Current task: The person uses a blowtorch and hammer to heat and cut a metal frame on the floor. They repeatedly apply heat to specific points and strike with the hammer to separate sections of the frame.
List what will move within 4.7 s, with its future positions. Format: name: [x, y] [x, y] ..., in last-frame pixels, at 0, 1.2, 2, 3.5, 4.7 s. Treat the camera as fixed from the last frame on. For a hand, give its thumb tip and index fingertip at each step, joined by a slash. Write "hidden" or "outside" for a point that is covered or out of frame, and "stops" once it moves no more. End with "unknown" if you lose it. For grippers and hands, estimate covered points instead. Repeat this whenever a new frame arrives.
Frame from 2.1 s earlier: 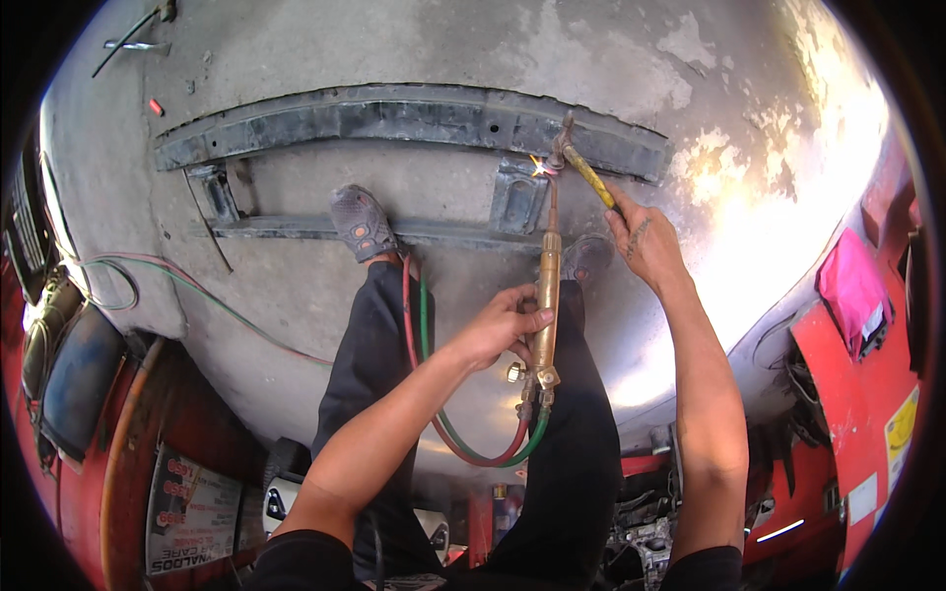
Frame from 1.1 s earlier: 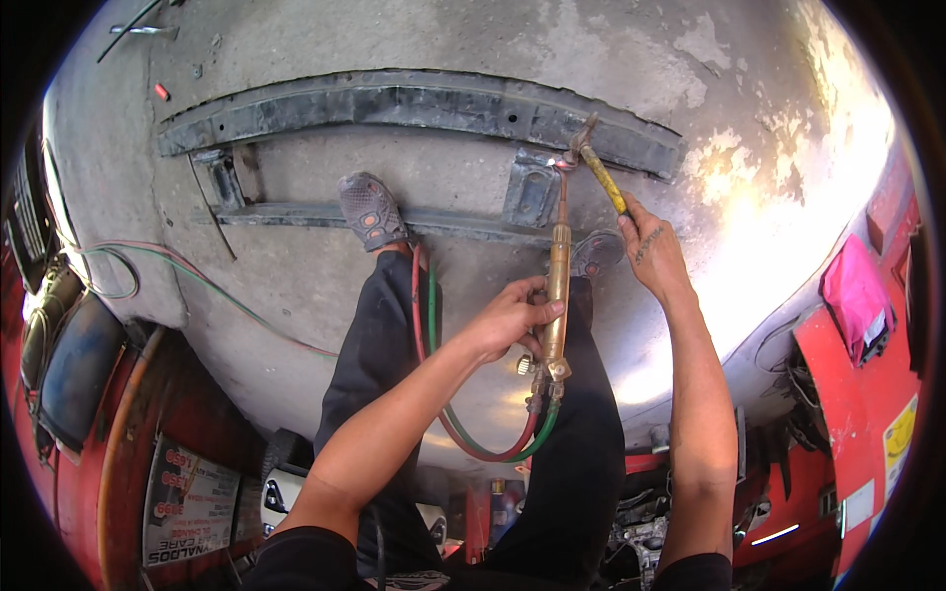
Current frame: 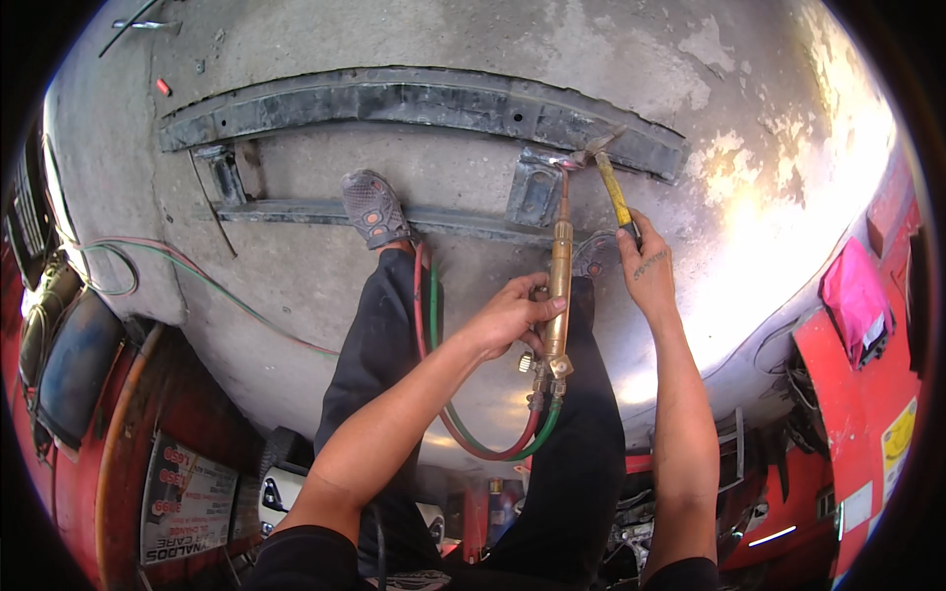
brass gas torch with hoses: [560, 278] [544, 269] hidden [531, 266] [533, 265]
yellow-handled hammer: [612, 186] [607, 239] [598, 234] [589, 233] [588, 231]
right hand: [625, 232]/[633, 212] [589, 287]/[597, 268] [584, 279]/[594, 263] [577, 275]/[586, 258] [577, 272]/[587, 255]

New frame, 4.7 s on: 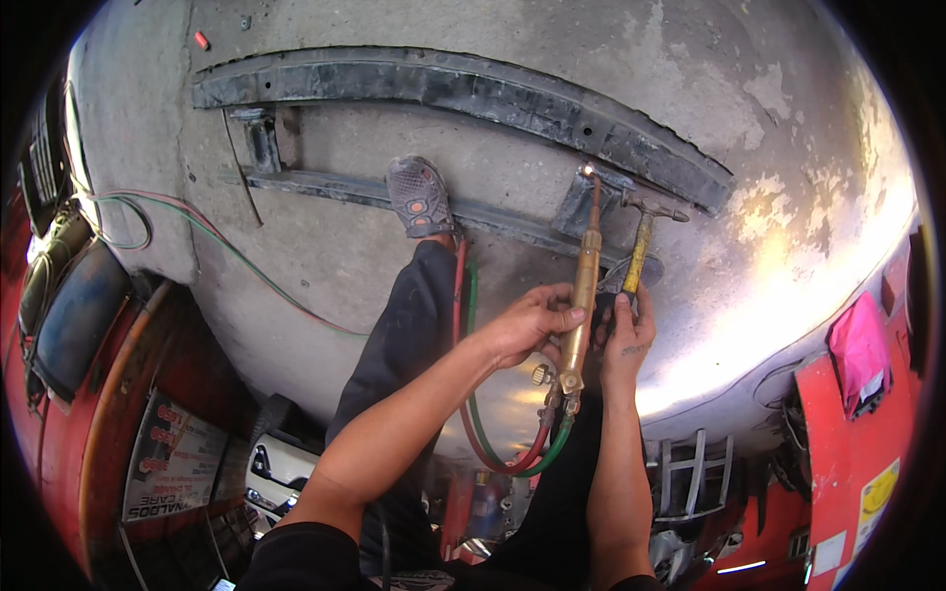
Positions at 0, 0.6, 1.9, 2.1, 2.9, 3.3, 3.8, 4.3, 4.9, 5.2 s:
yellow-handled hammer: [639, 256] [639, 255] [640, 252] [639, 252] [642, 251] [643, 251] [642, 251] [644, 248] [660, 172] [635, 186]

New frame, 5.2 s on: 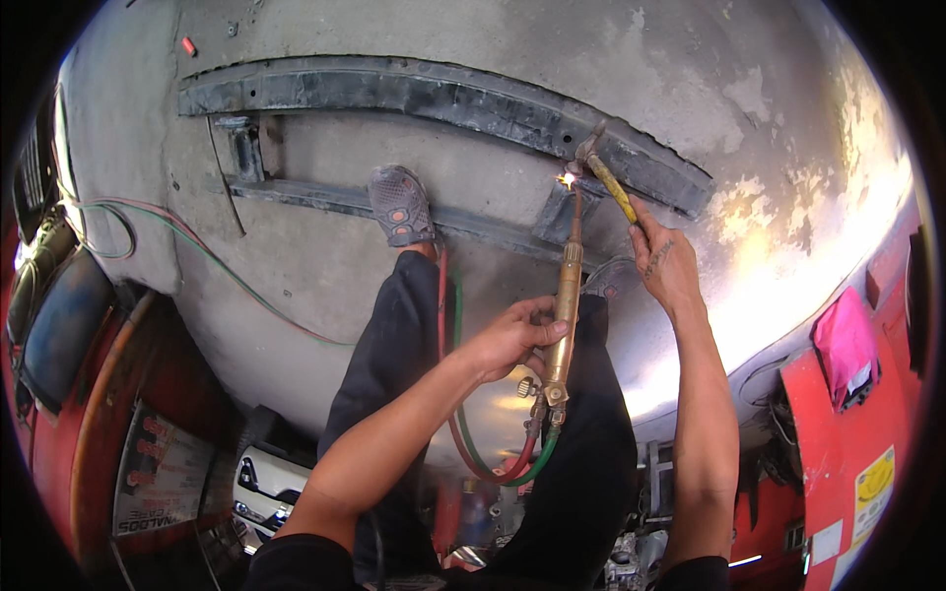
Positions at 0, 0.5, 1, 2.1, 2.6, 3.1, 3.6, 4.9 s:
yellow-handled hammer: [612, 186] [616, 182] [617, 179] [650, 189] [632, 186] [632, 188] [630, 185] [638, 193]
right hand: [636, 230]/[634, 197] [647, 219]/[642, 188] [644, 208]/[640, 180] [670, 228]/[668, 202] [656, 226]/[653, 198] [655, 224]/[654, 199] [655, 221]/[656, 198] [661, 227]/[661, 206]

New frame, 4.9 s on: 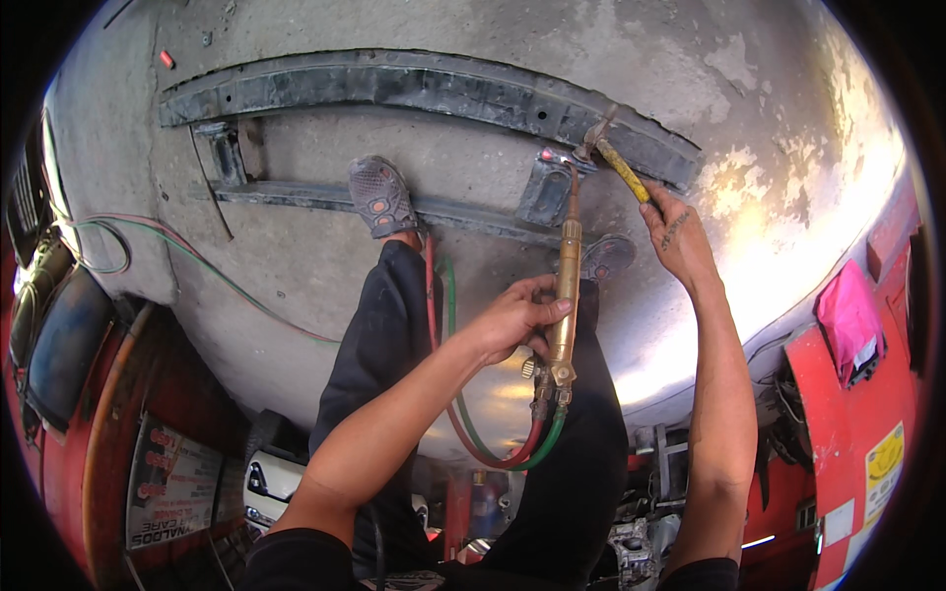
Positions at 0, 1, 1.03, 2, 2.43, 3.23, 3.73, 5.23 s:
yellow-handled hammer: [622, 171] [616, 166] [617, 166] [623, 154] [624, 159] [622, 160] [629, 164] [645, 136]
right hand: [649, 205]/[648, 184] [648, 195]/[645, 174] [648, 194]/[645, 173] [652, 185]/[650, 165] [655, 187]/[654, 169] [652, 187]/[651, 169] [660, 192]/[658, 173] [675, 164]/[673, 148]

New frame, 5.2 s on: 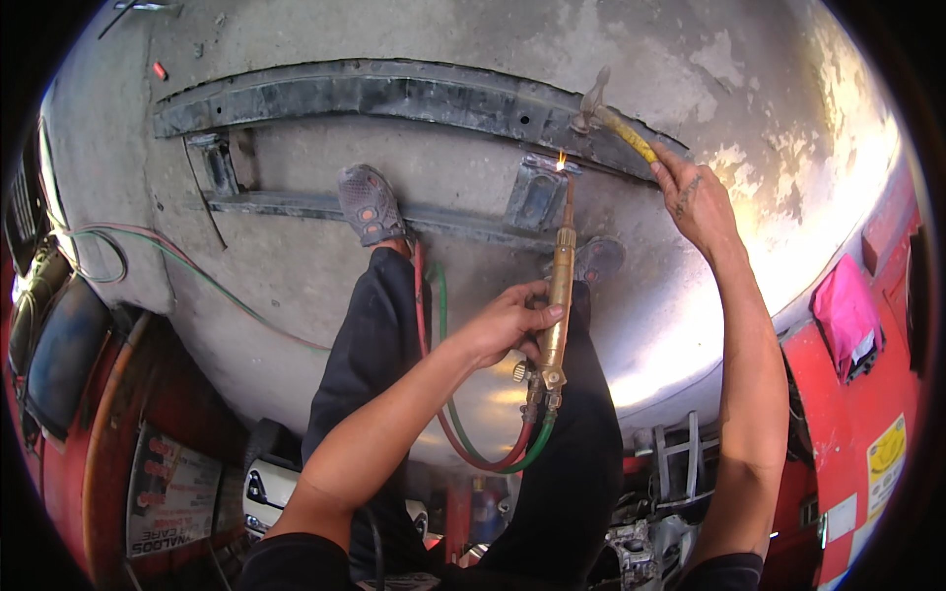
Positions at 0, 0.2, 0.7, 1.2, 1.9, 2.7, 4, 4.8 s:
brass gas torch with hoses: [562, 282] [563, 284] [561, 283] [560, 282] [559, 285] [552, 283] [558, 286] [453, 361]
yellow-handled hammer: [630, 137] [641, 143] [616, 171] [611, 166] [625, 172] [604, 158] [640, 168] [541, 428]
left hand: [563, 310]/[565, 301] [564, 309]/[567, 303] [563, 309]/[568, 301] [561, 308]/[566, 298] [559, 311]/[563, 303] [554, 309]/[558, 300] [557, 316]/[551, 299] [451, 440]/[467, 387]
right hand: [659, 164]/[658, 148] [663, 180]/[664, 162] [648, 190]/[650, 172] [639, 187]/[641, 170] [652, 191]/[654, 171] [632, 173]/[632, 153] [656, 200]/[656, 186] [496, 514]/[545, 474]

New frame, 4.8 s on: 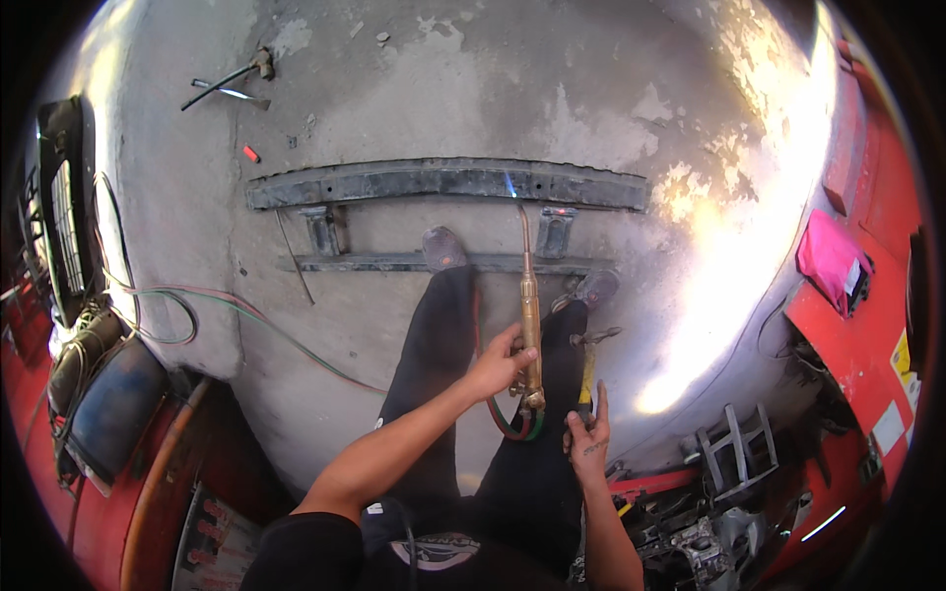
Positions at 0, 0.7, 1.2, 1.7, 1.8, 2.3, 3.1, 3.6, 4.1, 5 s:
brass gas torch with hoses: [529, 307] [472, 371] [357, 416] [283, 393] [270, 389] [286, 330] [378, 288] [394, 291] [517, 348] [492, 323]
yellow-handled hammer: [587, 378] [543, 367] [480, 330] [343, 283] [309, 282] [266, 239] stops
curved dark metal bumper frame: [448, 180] [448, 180] [448, 180] [448, 180] [448, 180] [448, 180] [448, 180] [433, 146] [451, 146] [438, 207]
thin metal welding rod: [294, 259] [294, 259] [294, 259] [294, 259] [294, 259] [294, 259] [257, 286] [271, 297] stops
left hand: [536, 352]/[538, 326] [485, 413]/[488, 394] [390, 449]/[391, 429] [300, 410]/[306, 400] [288, 406]/[294, 396] [295, 357]/[307, 351] [268, 332]/[264, 331] [388, 267]/[395, 243] [373, 273]/[377, 236] [343, 246]/[364, 223]
right hand: [571, 412]/[595, 387] [543, 425]/[542, 406] [481, 415]/[472, 394] [308, 344]/[302, 328] [288, 359]/[276, 339] [309, 404]/[318, 369] [353, 364]/[370, 338] [361, 365]/[382, 338] [427, 382]/[455, 366] [431, 357]/[446, 344]

